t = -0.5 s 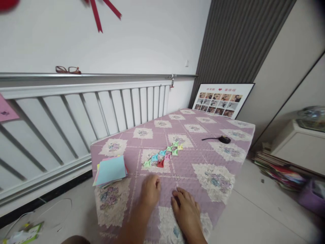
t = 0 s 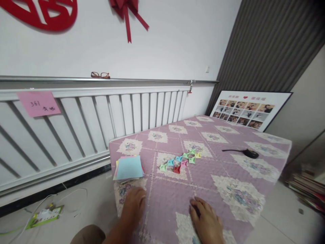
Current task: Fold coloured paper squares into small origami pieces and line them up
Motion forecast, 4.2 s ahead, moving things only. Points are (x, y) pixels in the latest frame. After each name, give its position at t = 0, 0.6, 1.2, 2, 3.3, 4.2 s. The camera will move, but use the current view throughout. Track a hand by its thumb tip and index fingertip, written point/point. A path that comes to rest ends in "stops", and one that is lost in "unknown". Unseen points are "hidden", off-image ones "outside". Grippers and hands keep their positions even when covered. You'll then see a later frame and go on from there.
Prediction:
light blue paper square: (129, 167) (130, 167) (130, 167) (151, 192) (171, 205) (172, 205)
left hand: (142, 197)/(147, 195) (130, 178)/(132, 173) (129, 171)/(129, 176) (148, 203)/(150, 206) (156, 206)/(153, 190) (160, 207)/(163, 201)
right hand: (193, 207)/(191, 202) (192, 206)/(191, 202) (192, 205)/(191, 202) (188, 208)/(189, 199) (185, 208)/(188, 217) (186, 207)/(188, 211)

